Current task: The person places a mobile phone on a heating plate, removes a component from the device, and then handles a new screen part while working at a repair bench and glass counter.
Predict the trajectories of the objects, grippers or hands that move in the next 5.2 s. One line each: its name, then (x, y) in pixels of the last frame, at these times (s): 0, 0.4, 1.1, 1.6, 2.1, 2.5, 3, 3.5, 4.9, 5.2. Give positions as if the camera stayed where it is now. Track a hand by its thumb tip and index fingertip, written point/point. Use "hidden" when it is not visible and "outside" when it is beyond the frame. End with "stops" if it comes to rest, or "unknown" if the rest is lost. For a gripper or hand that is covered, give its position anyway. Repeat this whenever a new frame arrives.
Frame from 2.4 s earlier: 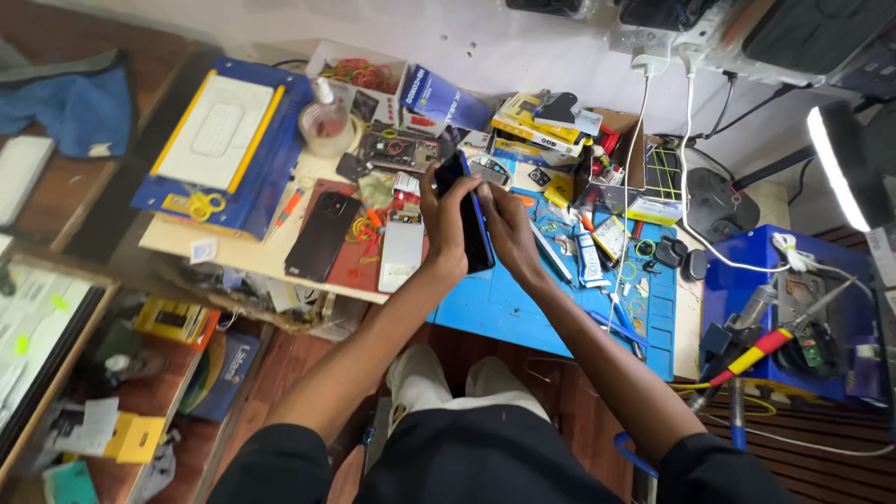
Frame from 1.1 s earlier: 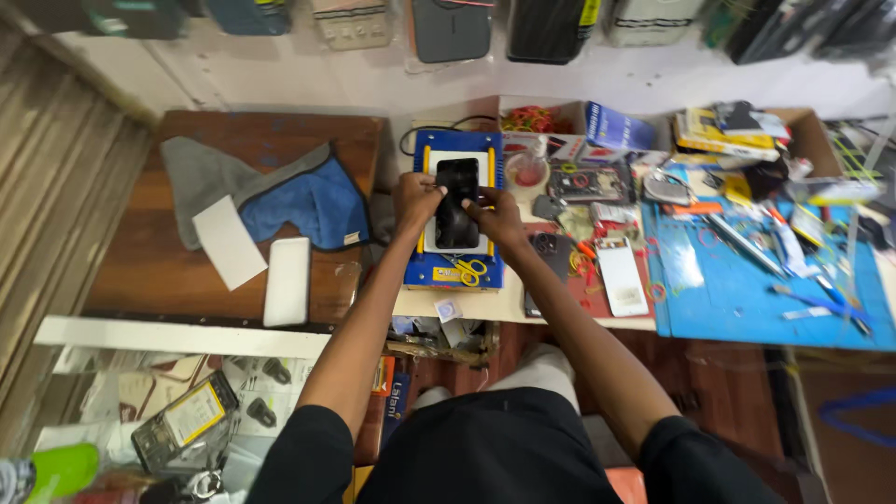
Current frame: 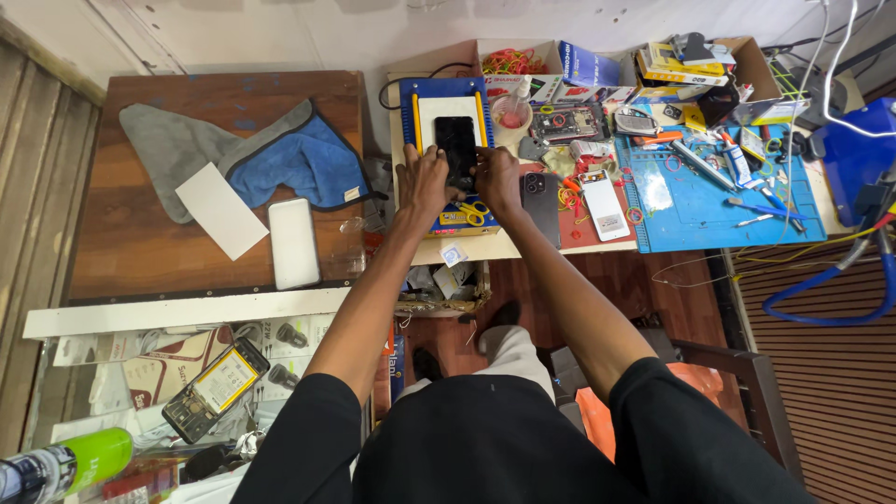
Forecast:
left hand: (460, 198)/(439, 159) (457, 196)/(440, 169) (457, 197)/(440, 153) (456, 194)/(440, 160) (455, 172)/(446, 162) (461, 184)/(456, 159) (436, 188)/(435, 157) (442, 185)/(428, 147) (458, 219)/(468, 184) (470, 200)/(470, 179)
right hand: (484, 163)/(477, 147) (480, 180)/(475, 159) (477, 195)/(474, 163) (477, 188)/(473, 160) (480, 191)/(475, 164) (491, 230)/(497, 201) (477, 194)/(488, 161) (471, 190)/(474, 157) (493, 253)/(506, 205) (497, 245)/(510, 206)

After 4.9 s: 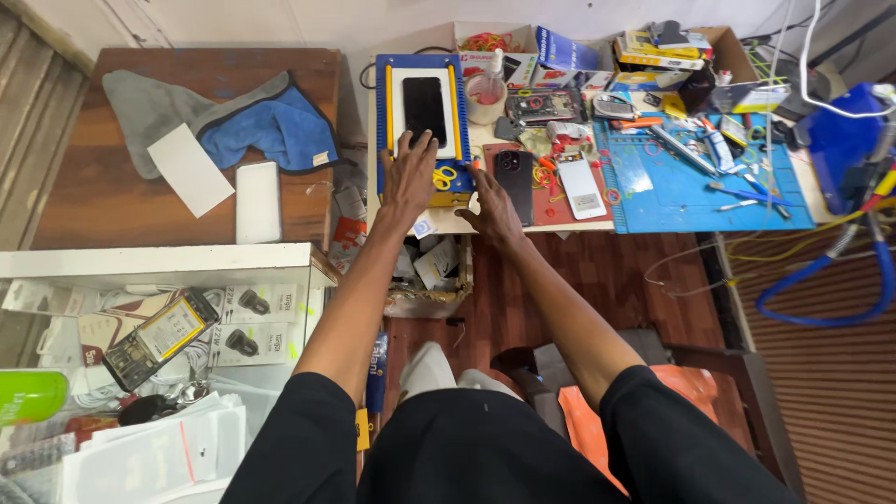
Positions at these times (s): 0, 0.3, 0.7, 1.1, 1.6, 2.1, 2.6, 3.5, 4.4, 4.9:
black smartphone with blue edges: (424, 112) (424, 112) (424, 112) (424, 112) (419, 106) (420, 95) (425, 91) (425, 103) stops
left hand: (423, 178)/(432, 141) (433, 155)/(433, 133) (427, 157)/(429, 137) (418, 146)/(415, 141) (416, 122)/(404, 103) (411, 120)/(405, 106) (412, 123)/(407, 100) (415, 122)/(405, 109) (414, 121)/(405, 102) (418, 127)/(410, 99)
right hand: (457, 213)/(469, 161) (460, 203)/(471, 161) (458, 211)/(469, 160) (452, 165)/(454, 141) (427, 131)/(438, 104) (429, 127)/(440, 97) (435, 127)/(444, 94) (439, 141)/(450, 114) (434, 120)/(446, 104) (443, 123)/(448, 112)

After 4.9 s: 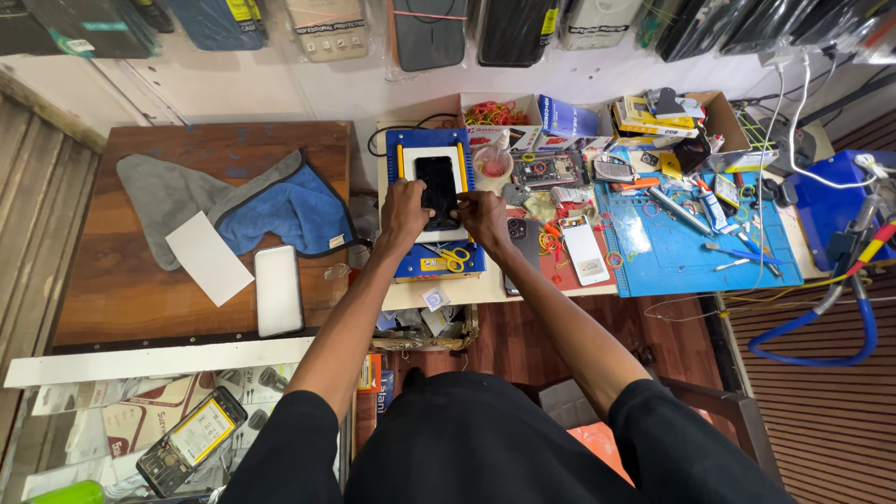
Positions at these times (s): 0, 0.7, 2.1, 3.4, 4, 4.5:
left hand: (432, 213)/(424, 186) (437, 203)/(418, 192) (436, 198)/(414, 189) (427, 201)/(428, 189) (441, 197)/(440, 193) (490, 224)/(489, 220)
right hand: (457, 209)/(462, 198) (453, 210)/(462, 200) (459, 211)/(462, 201) (452, 213)/(450, 204) (456, 226)/(450, 217) (490, 258)/(490, 241)

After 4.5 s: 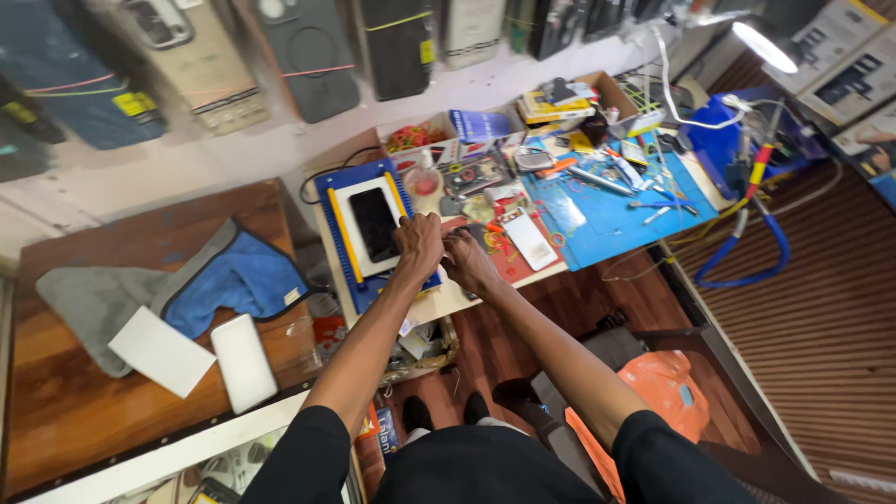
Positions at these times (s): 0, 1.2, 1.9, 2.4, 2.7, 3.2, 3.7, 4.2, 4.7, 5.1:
small SIM card tray: hidden (640, 191) (578, 121) (486, 196) (446, 240) (364, 385) outside outside outside outside
left hand: (434, 230)/(432, 227) (640, 190)/(635, 192) (585, 119)/(581, 121) (493, 195)/(489, 194) (452, 237)/(450, 237) (362, 372)/(361, 371) outside outside outside outside
right hand: (442, 261)/(438, 245) (649, 202)/(650, 195) (607, 91)/(609, 64) (576, 95)/(575, 78) (493, 185)/(489, 184) (390, 382)/(397, 370) outside outside outside outside

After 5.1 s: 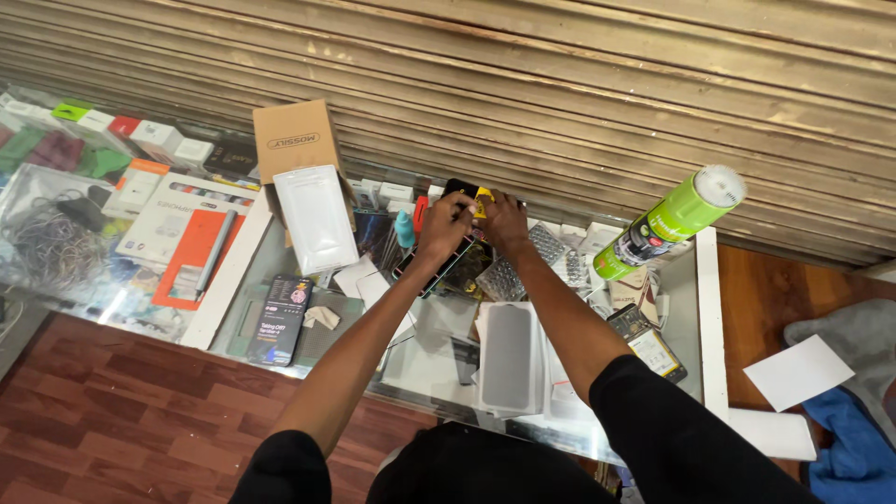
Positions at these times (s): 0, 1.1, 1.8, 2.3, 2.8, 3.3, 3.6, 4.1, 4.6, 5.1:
black and yellow screen protector: (483, 199) (465, 240) outside outside hidden hidden hidden hidden hidden outside
left hand: (473, 211)/(473, 208) (516, 210)/(512, 210) outside outside outside outside outside outside outside outside
right hand: (477, 225)/(482, 196) (505, 217)/(511, 215) outside outside outside outside outside outside outside outside

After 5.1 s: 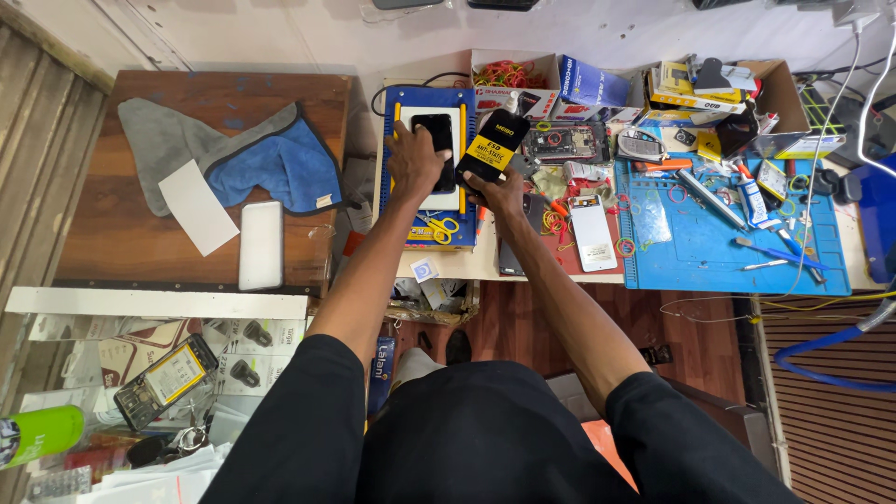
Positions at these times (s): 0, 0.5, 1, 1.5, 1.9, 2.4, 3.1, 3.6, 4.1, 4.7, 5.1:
left hand: (451, 156)/(422, 139) (449, 181)/(418, 127) (447, 193)/(420, 135) (443, 204)/(420, 143) (434, 204)/(418, 144) (433, 201)/(417, 150) (436, 202)/(415, 158) stops
right hand: (467, 176)/(477, 169) (469, 177)/(477, 171) (461, 178)/(467, 177) (464, 185)/(469, 186) (460, 184)/(468, 186) (457, 186)/(464, 188) (460, 186)/(467, 187) (459, 181)/(465, 183) stops

